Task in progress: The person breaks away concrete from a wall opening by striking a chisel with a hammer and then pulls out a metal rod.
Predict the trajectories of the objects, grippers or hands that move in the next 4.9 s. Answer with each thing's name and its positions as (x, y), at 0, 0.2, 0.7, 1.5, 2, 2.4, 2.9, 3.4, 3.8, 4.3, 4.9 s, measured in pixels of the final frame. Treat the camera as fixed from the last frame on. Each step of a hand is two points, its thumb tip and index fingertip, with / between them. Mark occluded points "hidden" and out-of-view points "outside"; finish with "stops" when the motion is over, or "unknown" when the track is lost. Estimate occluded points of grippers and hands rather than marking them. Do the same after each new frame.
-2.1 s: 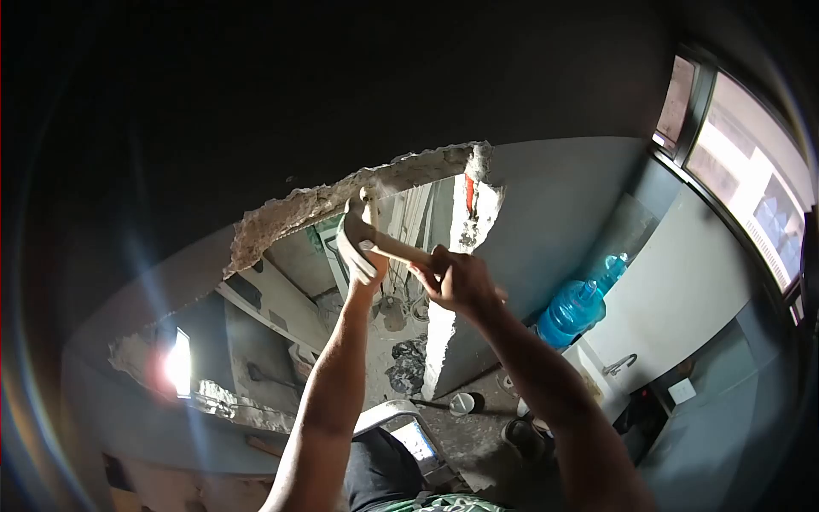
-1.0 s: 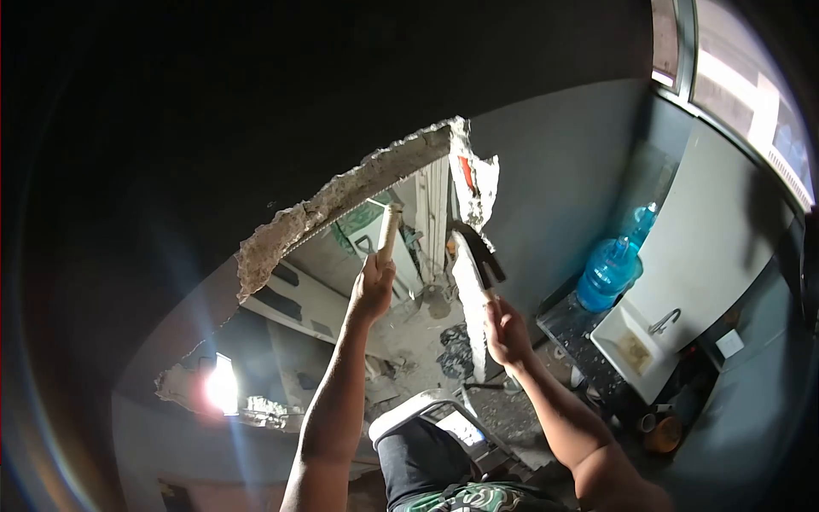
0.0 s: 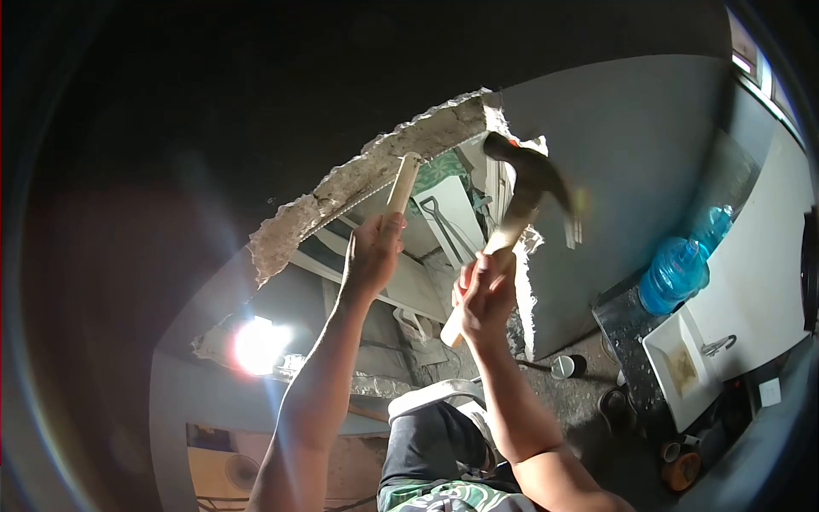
claw hammer with wooden handle: (509, 228) (487, 214) (544, 196) (486, 212) (461, 216) (471, 225) (475, 217) (480, 201) (441, 210) (458, 203) (499, 229)
chisel with pale handle and nail tip: (402, 188) (400, 180) (399, 174) (395, 184) (389, 187) (385, 194) (385, 188) (387, 178) (385, 178) (391, 176) (373, 200)
left hand: (397, 207)/(404, 221) (397, 194)/(408, 214) (401, 185)/(414, 208) (397, 192)/(408, 212) (389, 192)/(405, 212) (386, 201)/(400, 221) (388, 196)/(399, 217) (391, 185)/(410, 209) (387, 183)/(408, 214) (401, 183)/(417, 203) (372, 214)/(388, 233)
right hand: (484, 252)/(481, 250) (468, 239)/(469, 246) (516, 216)/(508, 222) (459, 230)/(456, 243) (447, 227)/(459, 239) (443, 242)/(452, 249) (452, 224)/(457, 233) (466, 203)/(466, 225) (431, 213)/(437, 231) (441, 209)/(443, 227) (484, 236)/(489, 260)

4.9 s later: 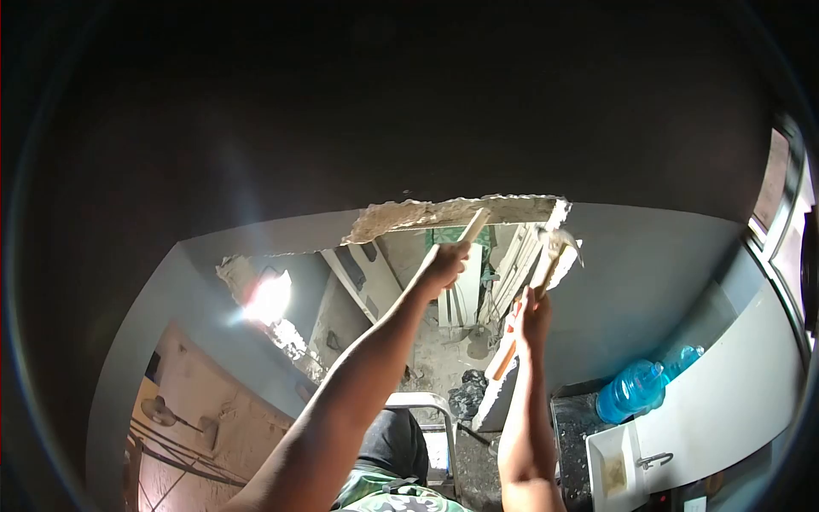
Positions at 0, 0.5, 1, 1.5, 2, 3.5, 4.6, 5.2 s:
claw hammer with wooden handle: (541, 282) (530, 267) (526, 254) (559, 270) (521, 263) (544, 305) (503, 265) (547, 265)
chisel with pale handle and nail tip: (471, 230) (482, 228) (488, 224) (487, 225) (485, 227) (479, 232) (480, 227) (479, 225)
left hand: (468, 239)/(468, 256) (486, 236)/(480, 254) (495, 230)/(492, 253) (492, 230)/(488, 258) (493, 233)/(488, 256) (473, 238)/(461, 258) (480, 231)/(474, 251) (481, 233)/(478, 253)
right hand: (531, 282)/(527, 298) (523, 270)/(510, 277) (522, 258)/(513, 272) (553, 267)/(535, 274) (514, 256)/(504, 269) (516, 299)/(513, 305) (490, 269)/(487, 277) (530, 262)/(525, 270)

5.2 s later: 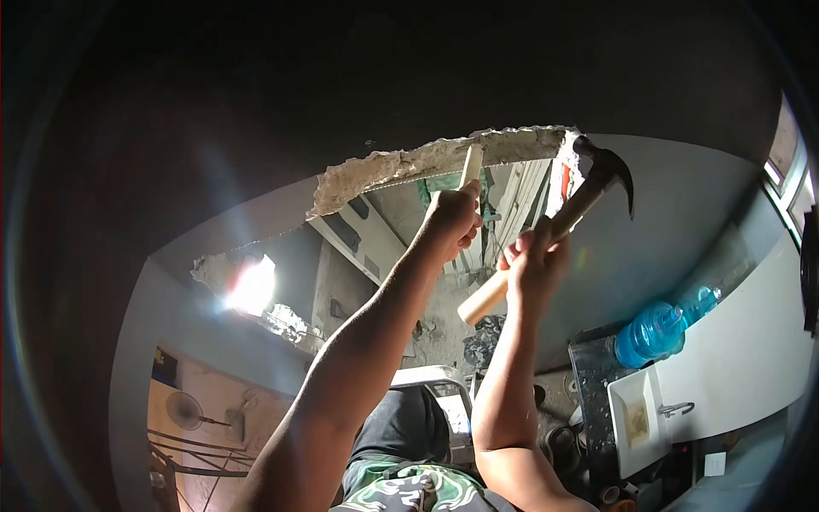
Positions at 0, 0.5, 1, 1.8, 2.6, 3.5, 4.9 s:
claw hammer with wooden handle: (567, 218) (544, 263) (551, 274) (475, 249) (500, 258) (517, 303) (545, 299)
chisel with pale handle and nail tip: (471, 170) (475, 194) (459, 191) (458, 189) (466, 188) (473, 221) (459, 184)
left hand: (475, 181)/(474, 207) (468, 207)/(462, 215) (450, 204)/(440, 223) (453, 199)/(434, 213) (464, 197)/(443, 213) (457, 236)/(439, 240) (459, 200)/(456, 208)
right hand: (544, 215)/(538, 225) (532, 261)/(528, 272) (527, 269)/(520, 275) (452, 245)/(445, 254) (481, 250)/(474, 257) (501, 320)/(511, 324) (540, 324)/(533, 324)

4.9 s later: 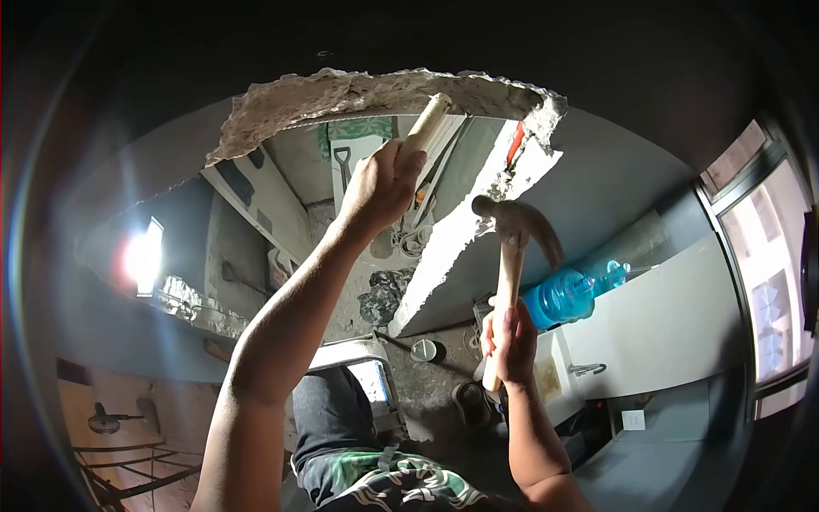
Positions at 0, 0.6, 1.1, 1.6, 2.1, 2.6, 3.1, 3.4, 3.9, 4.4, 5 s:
claw hammer with wooden handle: (509, 275) (519, 198) (468, 182) (490, 292) (508, 283) (548, 222) (519, 238) (468, 193) (483, 201) (507, 225) (512, 253)
chisel with pale handle and nail tip: (422, 131) (424, 121) (421, 122) (417, 157) (418, 132) (430, 123) (427, 136) (437, 136) (443, 135) (441, 132) (462, 178)
left hand: (423, 150)/(409, 160) (425, 144)/(427, 165) (423, 144)/(428, 162) (405, 179)/(393, 175) (413, 158)/(389, 171) (436, 147)/(421, 169) (431, 157)/(401, 172) (440, 160)/(411, 168) (450, 158)/(415, 156) (445, 161)/(416, 158) (451, 201)/(420, 201)
right hand: (506, 304)/(492, 302) (484, 226)/(472, 210) (444, 216)/(455, 214) (460, 304)/(467, 309) (453, 261)/(453, 272) (494, 232)/(495, 244) (489, 240)/(474, 250) (444, 195)/(432, 219) (463, 198)/(446, 224) (497, 210)/(469, 230) (493, 254)/(473, 275)

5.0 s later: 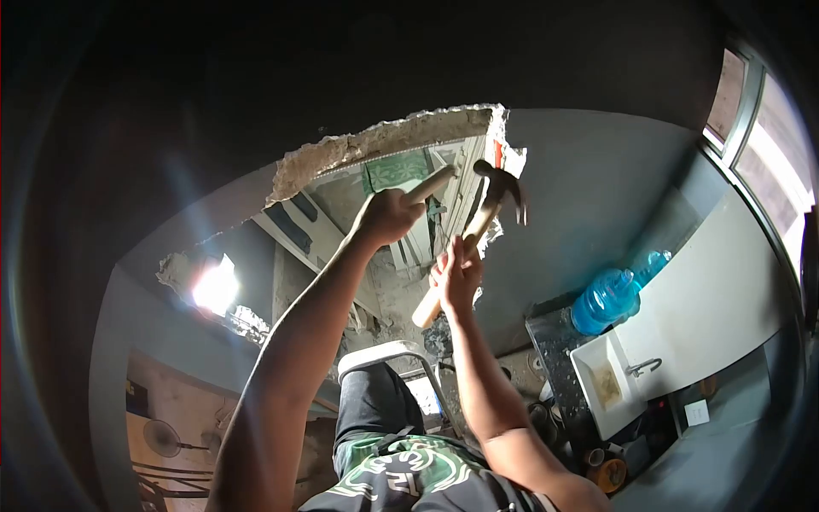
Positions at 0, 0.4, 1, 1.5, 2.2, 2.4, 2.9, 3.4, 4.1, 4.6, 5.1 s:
claw hammer with wooden handle: (476, 230) (487, 397) (470, 473) (487, 418) (509, 339) (493, 326) (494, 284) (430, 204) (424, 192) (419, 220) (443, 233)
chisel with pale handle and nail tip: (429, 186) (373, 313) (397, 326) (397, 323) (412, 168) (400, 156) (400, 149) (392, 147) (393, 147) (378, 141) (412, 166)
left hand: (423, 202)/(405, 208) (384, 321)/(395, 327) (409, 341)/(407, 336) (408, 338)/(405, 337) (409, 184)/(403, 177) (402, 172)/(395, 167) (400, 165)/(393, 169) (397, 162)/(386, 172) (405, 161)/(399, 165) (377, 166)/(371, 167) (408, 176)/(397, 181)
right hand: (460, 233)/(451, 252) (489, 410)/(498, 411) (475, 479)/(471, 480) (485, 431)/(488, 433) (494, 345)/(495, 356) (475, 333)/(473, 343) (464, 285)/(463, 289) (425, 215)/(432, 216) (429, 210)/(437, 214) (432, 216)/(440, 221) (443, 239)/(449, 238)

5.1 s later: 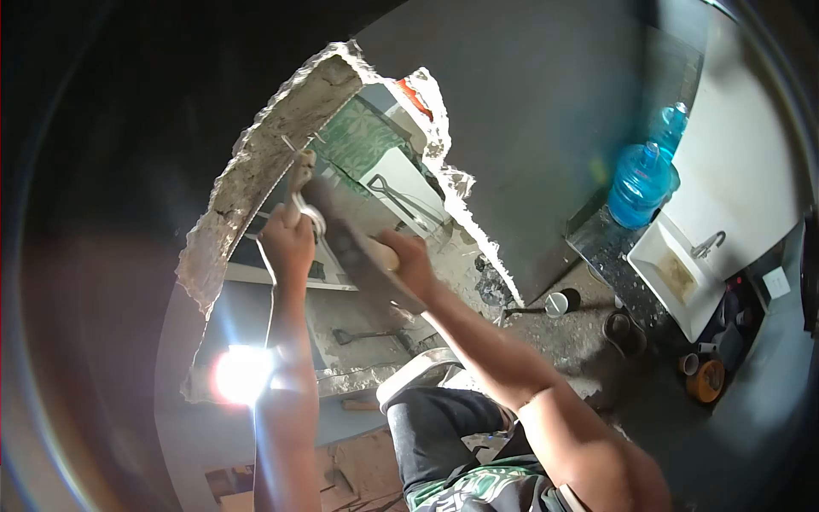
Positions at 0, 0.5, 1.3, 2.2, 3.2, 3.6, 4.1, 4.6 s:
claw hammer with wooden handle: (365, 252) (471, 310) (461, 303) (298, 279) (497, 349) (402, 296) (350, 271) (303, 223)
chisel with pale handle and nail tip: (298, 186) (274, 203) (277, 185) (264, 188) (278, 203) (273, 192) (279, 185) (264, 166)
left hand: (298, 201)/(295, 213) (291, 212)/(293, 232) (293, 192)/(303, 213) (287, 202)/(290, 207) (289, 217)/(294, 230) (283, 196)/(290, 209) (291, 184)/(299, 199) (296, 199)/(300, 200)
right hand: (368, 260)/(378, 251) (469, 334)/(477, 336) (445, 311)/(439, 301) (303, 294)/(328, 255) (499, 372)/(513, 373) (383, 308)/(405, 287) (338, 261)/(358, 219) (323, 247)/(351, 221)

